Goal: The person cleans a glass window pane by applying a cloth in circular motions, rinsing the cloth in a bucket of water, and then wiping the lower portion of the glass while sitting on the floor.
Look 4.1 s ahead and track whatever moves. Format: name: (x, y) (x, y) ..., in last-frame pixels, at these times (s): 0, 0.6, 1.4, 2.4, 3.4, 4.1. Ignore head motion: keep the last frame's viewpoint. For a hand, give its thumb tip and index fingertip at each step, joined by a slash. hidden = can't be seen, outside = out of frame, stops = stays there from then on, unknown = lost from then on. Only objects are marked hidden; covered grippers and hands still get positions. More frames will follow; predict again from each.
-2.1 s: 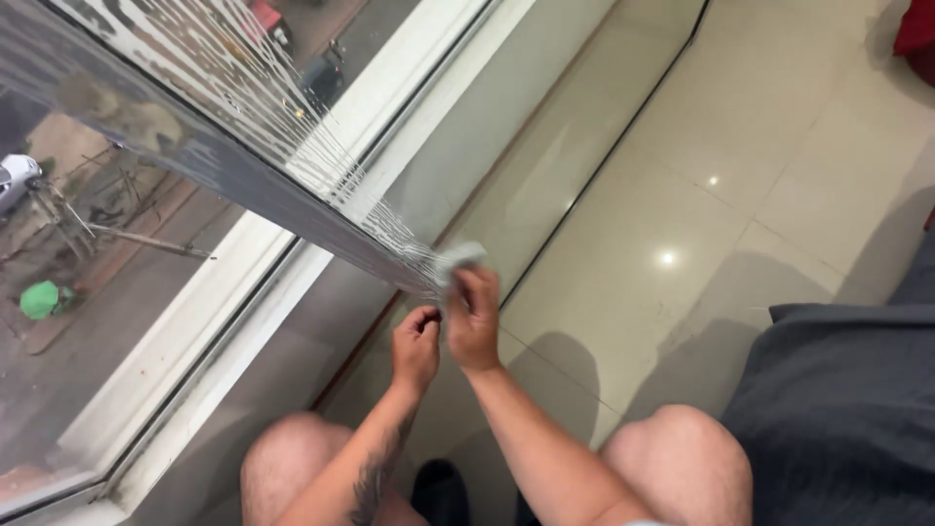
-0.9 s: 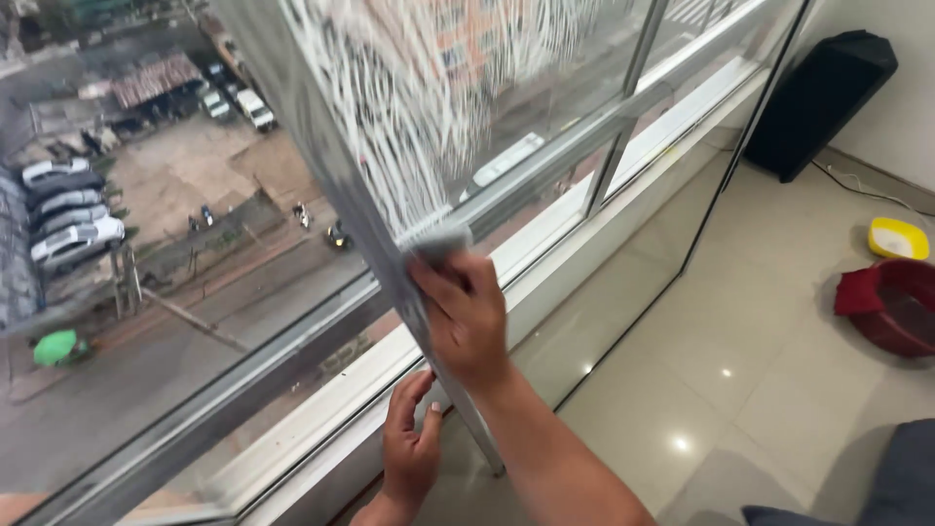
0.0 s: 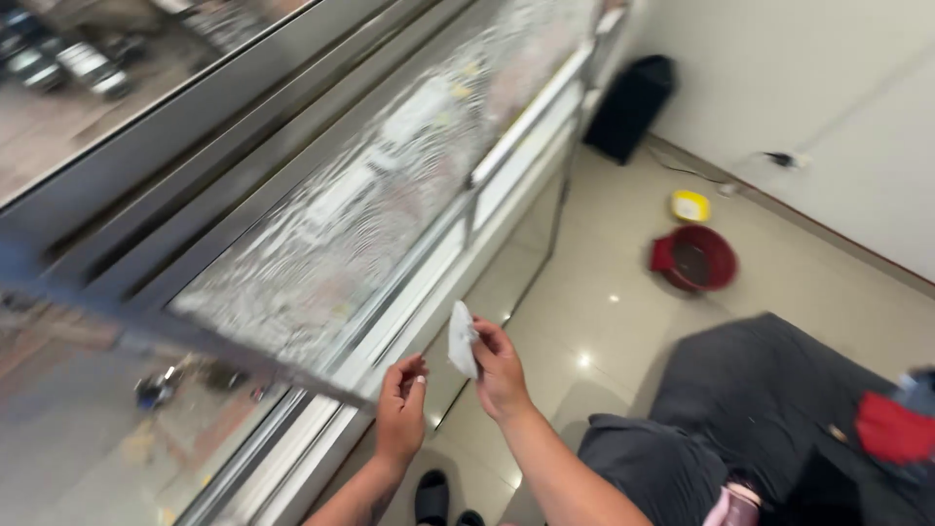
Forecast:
small grey cleaning cloth: (462, 339) (618, 267) (608, 119) (562, 55) (550, 70) (535, 118)
left hand: (420, 379)/(420, 360) (628, 306)/(634, 271) (631, 123)/(620, 94) (570, 87)/(552, 36) (548, 106)/(539, 69) (526, 144)/(522, 112)
right hand: (475, 336)/(473, 326) (619, 288)/(615, 265) (616, 130)/(613, 121) (557, 55)/(566, 28) (548, 72)/(557, 49) (533, 120)/(540, 98)

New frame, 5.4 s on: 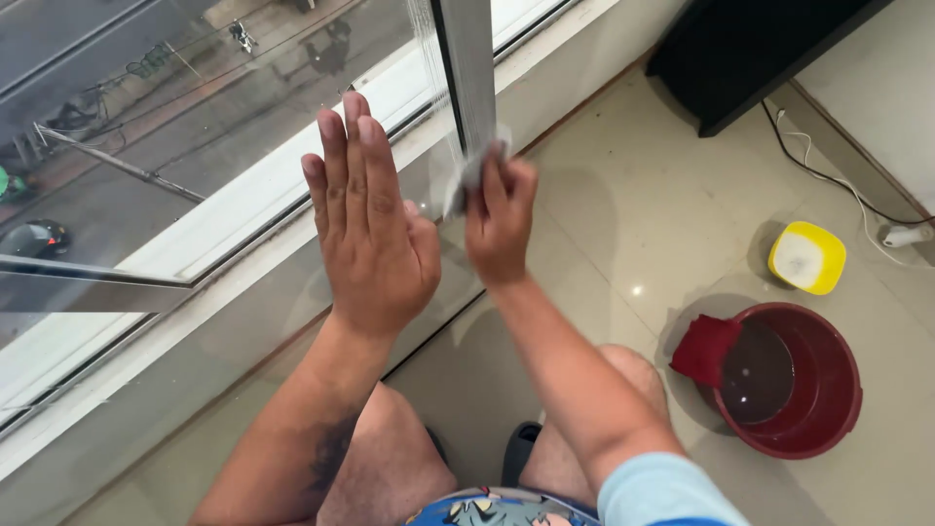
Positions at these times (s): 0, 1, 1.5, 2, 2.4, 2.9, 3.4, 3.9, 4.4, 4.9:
small grey cleaning cloth: (473, 175) (485, 168) (492, 151) (495, 209) (494, 201) (495, 223) (503, 242) (507, 242) (508, 256) (497, 268)
left hand: (396, 206)/(360, 123) (459, 245)/(462, 184) (458, 249)/(463, 192) (472, 251)/(473, 187) (475, 253)/(477, 195) (479, 259)/(479, 203) (480, 270)/(477, 231) (471, 293)/(471, 267) (467, 306)/(467, 283) (463, 320)/(459, 300)
right hand: (477, 179)/(489, 141) (477, 183)/(491, 166) (494, 164)/(507, 144) (491, 215)/(501, 204) (490, 208)/(503, 195) (492, 228)/(506, 218) (495, 243)/(507, 237) (500, 248)/(515, 234) (508, 258)/(510, 247) (498, 263)/(504, 255)

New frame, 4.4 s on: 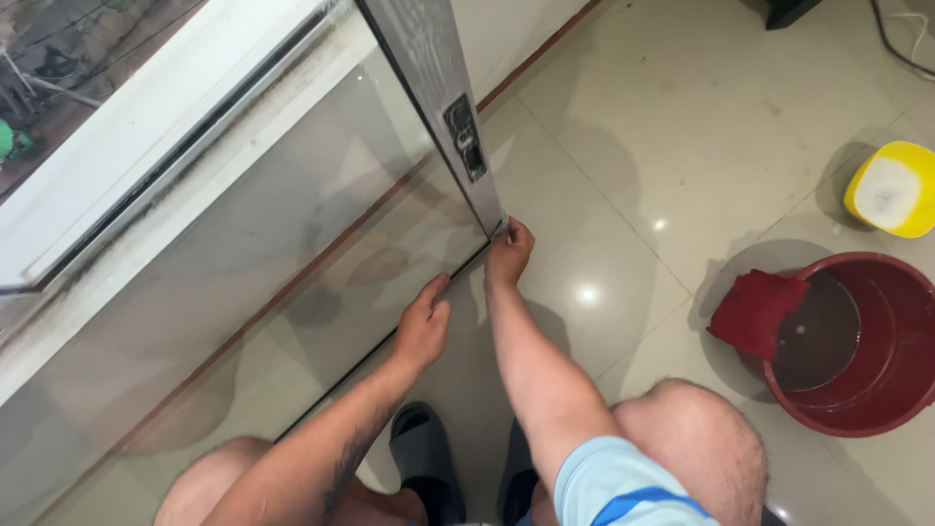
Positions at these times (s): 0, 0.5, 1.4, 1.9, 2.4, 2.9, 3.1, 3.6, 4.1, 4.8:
small grey cleaning cloth: (503, 229) (492, 240) (447, 280) (447, 307) (392, 346) (325, 400) (319, 402) (271, 437) outside outside
left hand: (443, 305)/(445, 273) (442, 315)/(440, 288) (404, 382)/(404, 365) (386, 443)/(382, 420) (349, 473)/(348, 454) (321, 402)/(328, 397) (316, 403)/(317, 404) (278, 438)/(278, 438) outside outside
right hand: (502, 231)/(506, 219) (493, 235)/(500, 224) (447, 275)/(454, 264) (441, 284)/(444, 279) (394, 344)/(397, 337) (346, 400)/(344, 397) (336, 421)/(336, 409) (293, 465)/(300, 451) (266, 514)/(276, 499) outside

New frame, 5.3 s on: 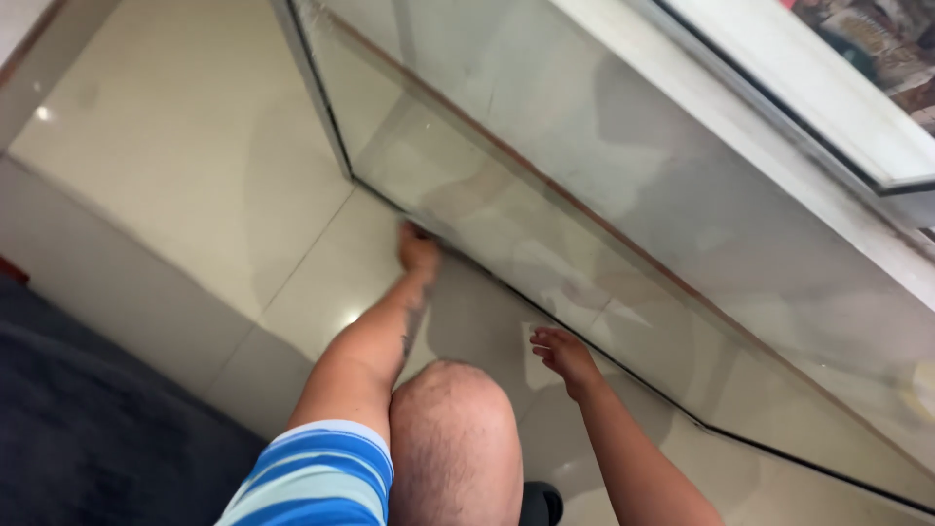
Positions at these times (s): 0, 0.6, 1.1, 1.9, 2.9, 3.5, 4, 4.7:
small grey cleaning cloth: (418, 228) (341, 142) (372, 190) (657, 426) outside outside outside outside
left hand: (432, 243)/(427, 227) (362, 156)/(357, 137) (391, 195)/(378, 181) (650, 430)/(656, 419) outside outside outside outside
right hand: (544, 341)/(537, 338) (518, 326)/(513, 322) (527, 347)/(521, 343) (663, 439)/(654, 417) outside outside outside outside

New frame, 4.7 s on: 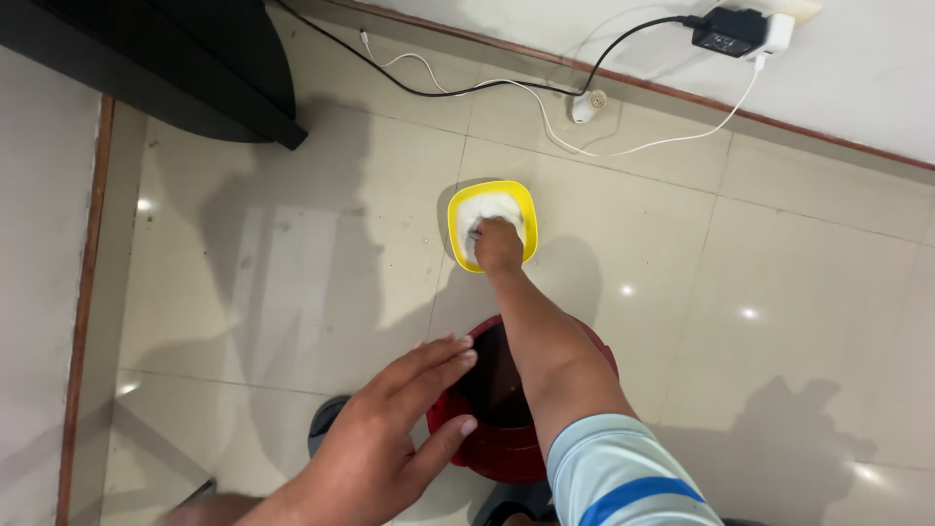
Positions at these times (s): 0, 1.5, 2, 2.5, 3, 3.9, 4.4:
small grey cleaning cloth: (481, 231) (500, 206) (509, 222) (326, 419) hidden hidden hidden
left hand: (465, 426)/(467, 355) (484, 241)/(490, 236) (470, 238)/(473, 233) (128, 373)/(294, 291) unknown
right hand: (486, 236)/(480, 231) (499, 211)/(504, 205) (509, 205)/(513, 202) (334, 357)/(281, 343) unknown

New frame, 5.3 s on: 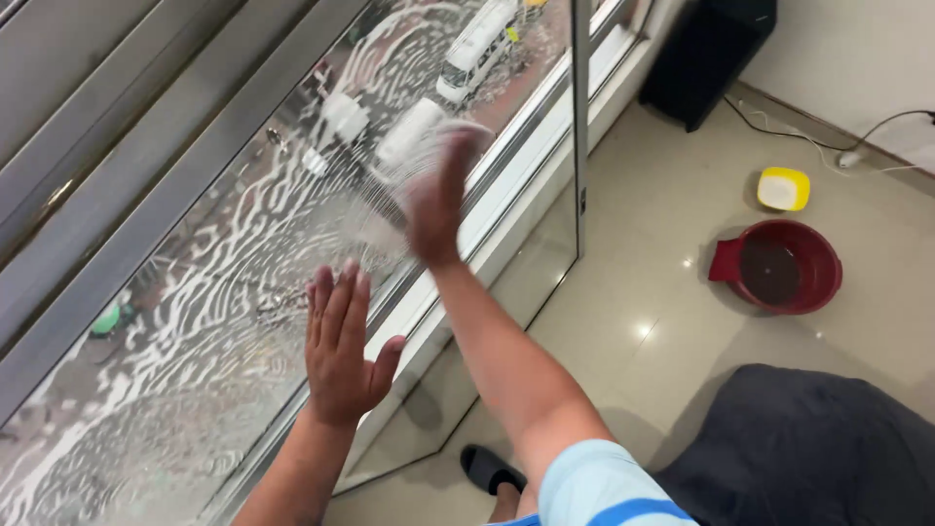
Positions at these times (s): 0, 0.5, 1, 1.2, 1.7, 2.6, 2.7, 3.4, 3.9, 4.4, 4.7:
small grey cleaning cloth: (456, 146) (473, 192) (485, 91) (500, 160) (505, 69) (504, 172) (493, 135) (540, 104) (538, 159) (451, 207) (455, 217)
left hand: (403, 333)/(363, 276) (440, 332)/(393, 247) (445, 329)/(394, 242) (446, 322)/(393, 238) (442, 313)/(393, 240) (461, 317)/(411, 242) (459, 317)/(411, 244) (453, 331)/(404, 258) (454, 330)/(405, 260) (446, 350)/(403, 269) (437, 361)/(394, 273)
right hand: (395, 201)/(429, 154) (430, 228)/(464, 186) (459, 141)/(477, 91) (468, 183)/(493, 145) (477, 138)/(506, 83) (481, 181)/(516, 157) (461, 190)/(486, 136) (514, 142)/(536, 105) (528, 155)/(541, 145) (421, 244)/(455, 202) (435, 228)/(468, 202)

